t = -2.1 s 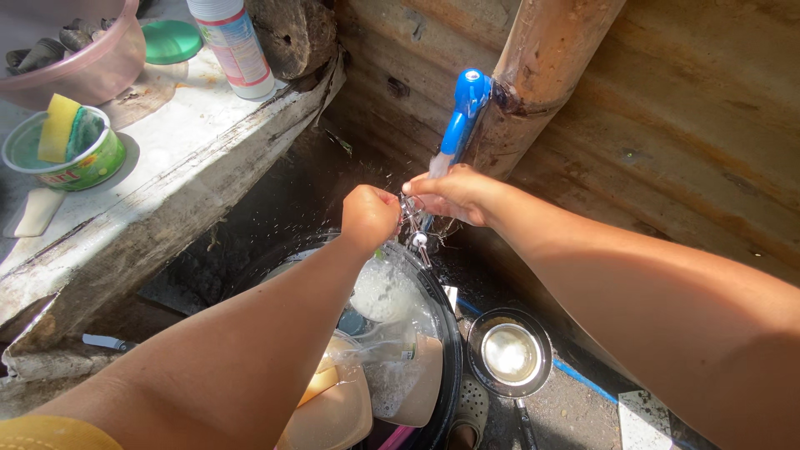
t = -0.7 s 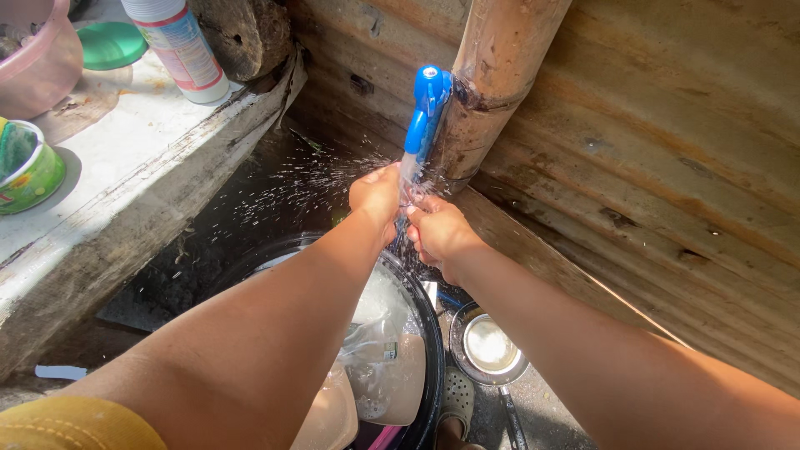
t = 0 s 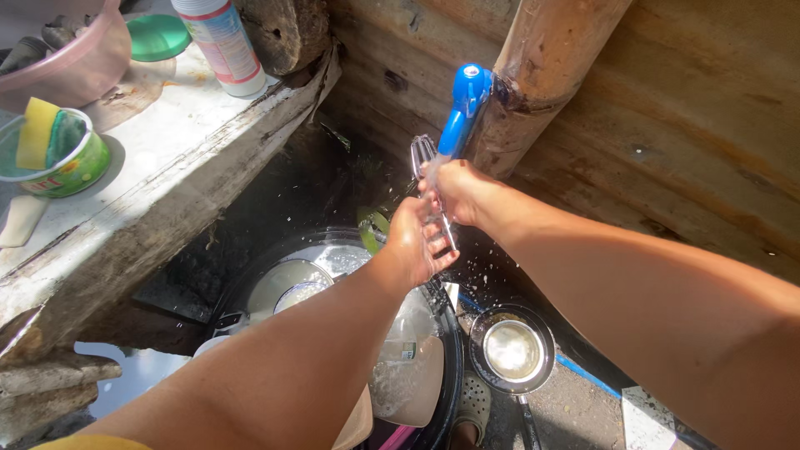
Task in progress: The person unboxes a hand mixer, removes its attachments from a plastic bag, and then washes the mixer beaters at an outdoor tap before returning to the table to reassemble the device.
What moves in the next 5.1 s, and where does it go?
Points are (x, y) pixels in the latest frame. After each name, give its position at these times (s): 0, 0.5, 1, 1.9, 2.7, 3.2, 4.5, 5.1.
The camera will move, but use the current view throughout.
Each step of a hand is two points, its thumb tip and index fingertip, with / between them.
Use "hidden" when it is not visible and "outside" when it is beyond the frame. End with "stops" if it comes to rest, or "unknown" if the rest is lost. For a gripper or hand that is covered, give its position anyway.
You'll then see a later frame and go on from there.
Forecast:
metal mixer beater: (432, 188) (393, 249) (442, 227) (387, 271) outside hidden hidden hidden
left hand: (424, 198)/(441, 209) (405, 194)/(402, 201) (439, 172)/(448, 183) (391, 234)/(371, 211) unknown
right hand: (424, 175)/(421, 175) (411, 160)/(402, 153) (460, 162)/(443, 162) (412, 58)/(416, 66) outside unknown

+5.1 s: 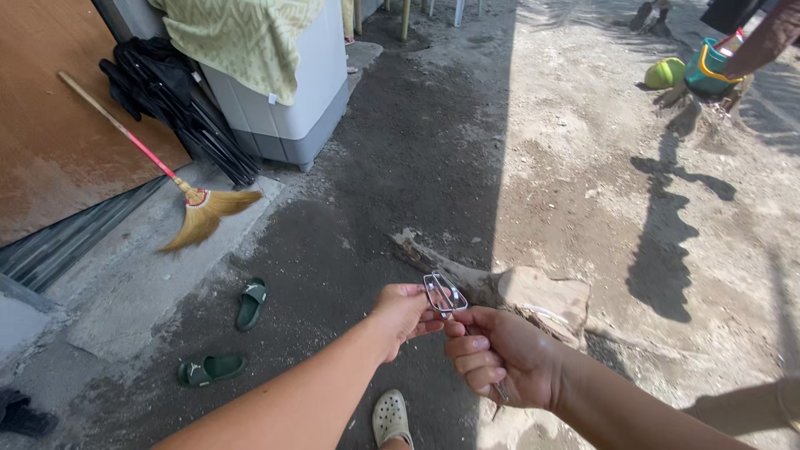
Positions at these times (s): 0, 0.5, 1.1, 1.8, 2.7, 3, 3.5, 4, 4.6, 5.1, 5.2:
metal mixer beater: (448, 304) (401, 142) (452, 60) (498, 4) outside outside outside outside outside outside outside
left hand: (439, 290)/(445, 294) (391, 136)/(391, 139) (449, 62)/(451, 67) outside/(502, 5) outside outside outside outside outside outside outside
right hand: (452, 317)/(463, 332) (402, 142)/(404, 138) (452, 57)/(453, 53) outside/(495, 7) outside outside outside outside outside outside outside

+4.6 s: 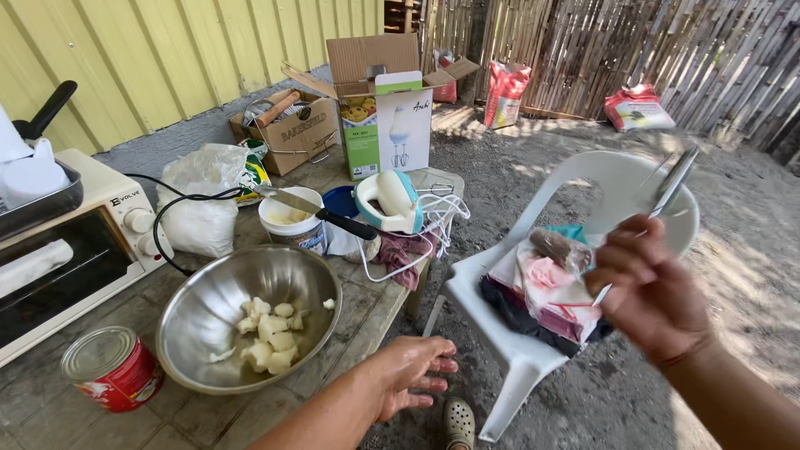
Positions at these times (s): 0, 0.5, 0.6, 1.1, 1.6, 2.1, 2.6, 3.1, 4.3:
metal mixer beater: (660, 202) (463, 152) (471, 132) (542, 104) (490, 175) (491, 113) (476, 114) (469, 107) (463, 111)
white and teal hand mixer: (390, 201) (390, 201) (390, 201) (405, 199) (400, 216) (399, 184) (402, 184) (402, 178) (421, 171)
left hand: (453, 345)/(454, 357) (473, 140)/(459, 137) (476, 120)/(461, 117) (405, 168)/(390, 146) (380, 197)/(364, 179) (395, 160)/(384, 150) (395, 161)/(384, 151) (395, 154)/(379, 147) (413, 150)/(401, 142)
right hand: (578, 288)/(563, 291) (496, 163)/(501, 152) (508, 135)/(496, 160) (513, 111)/(510, 115) (488, 179)/(492, 181) (494, 110)/(486, 112) (471, 119)/(464, 119) (466, 112)/(457, 112) (468, 111)/(465, 109)

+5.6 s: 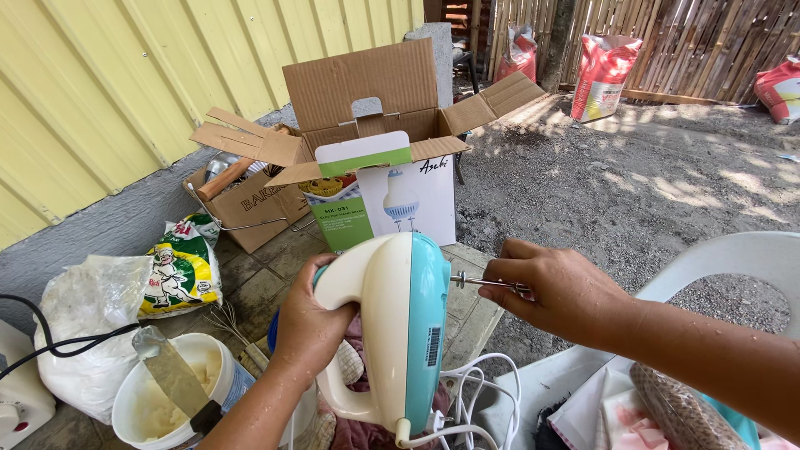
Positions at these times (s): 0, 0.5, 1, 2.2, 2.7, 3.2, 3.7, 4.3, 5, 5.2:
metal mixer beater: (494, 284) (470, 262) (504, 260) (479, 301) (480, 289) (474, 288) (471, 291) (460, 282) (458, 310) (447, 326)
white and teal hand mixer: (390, 328) (359, 296) (370, 291) (381, 349) (381, 349) (381, 349) (381, 349) (364, 345) (359, 360) (356, 369)
left hand: (361, 297)/(342, 260) (322, 271)/(279, 205) (335, 274)/(297, 211) (488, 274)/(478, 275) (475, 263)/(454, 265) (469, 259)/(450, 274) (465, 253)/(444, 265) (412, 359)/(389, 281) (381, 414)/(379, 307) (367, 431)/(365, 320)
right hand: (479, 294)/(490, 286) (554, 342)/(541, 329) (526, 246)/(516, 272) (505, 282)/(499, 289) (502, 271)/(494, 273) (490, 252)/(482, 281) (483, 256)/(470, 273) (481, 243)/(469, 271) (459, 258)/(455, 273) (441, 277)/(447, 284)

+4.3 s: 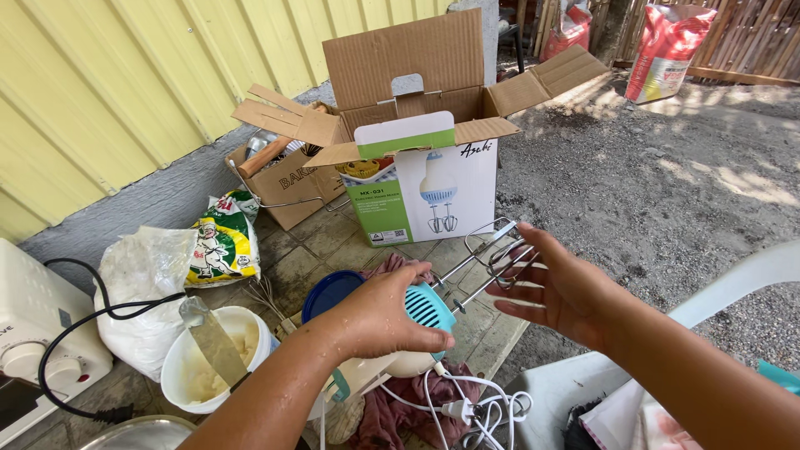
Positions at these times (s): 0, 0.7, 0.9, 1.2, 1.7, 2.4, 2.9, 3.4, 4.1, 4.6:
metal mixer beater: (500, 273) (498, 302) (486, 319) (482, 320) (495, 330) (504, 303) (510, 293) (589, 267) (641, 274) (648, 268)
white and teal hand mixer: (402, 335) (402, 354) (398, 362) (393, 365) (406, 371) (418, 358) (418, 345) (403, 348) stops
left hand: (446, 349)/(425, 267) (415, 402)/(416, 294) (401, 418)/(401, 306) (391, 420)/(394, 317) (405, 422)/(406, 321) (421, 388)/(416, 310) (429, 362)/(427, 292) (431, 360)/(426, 296) (436, 343)/(420, 287) (438, 344)/(419, 285)
right hand: (526, 233)/(510, 262) (503, 249)/(496, 264) (483, 268)/(488, 275) (468, 272)/(488, 277) (502, 289)/(494, 318) (511, 289)/(513, 312) (540, 270)/(523, 287) (646, 249)/(617, 264) (694, 254)/(680, 264) (691, 254)/(664, 257)

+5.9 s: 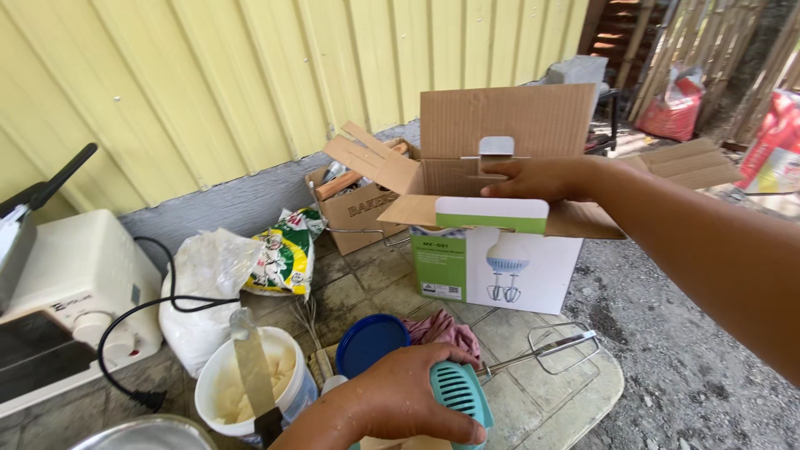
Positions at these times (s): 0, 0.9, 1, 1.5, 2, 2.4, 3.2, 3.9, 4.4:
white and teal hand mixer: (448, 410) (435, 407) (435, 410) (447, 386) (455, 371) (439, 365) stops
cardboard mixer box: (498, 244) (448, 246) stops
left hand: (472, 438)/(466, 369) (483, 422)/(477, 357) (488, 419)/(476, 351) outside/(415, 368) (448, 360)/(429, 349) (444, 330)/(417, 308) outside unknown
right hand: (481, 198)/(487, 167) (636, 175)/(619, 200) (666, 278)/(662, 319) (465, 443)/(481, 389) (485, 399)/(494, 387) (487, 409)/(489, 374) outside unknown

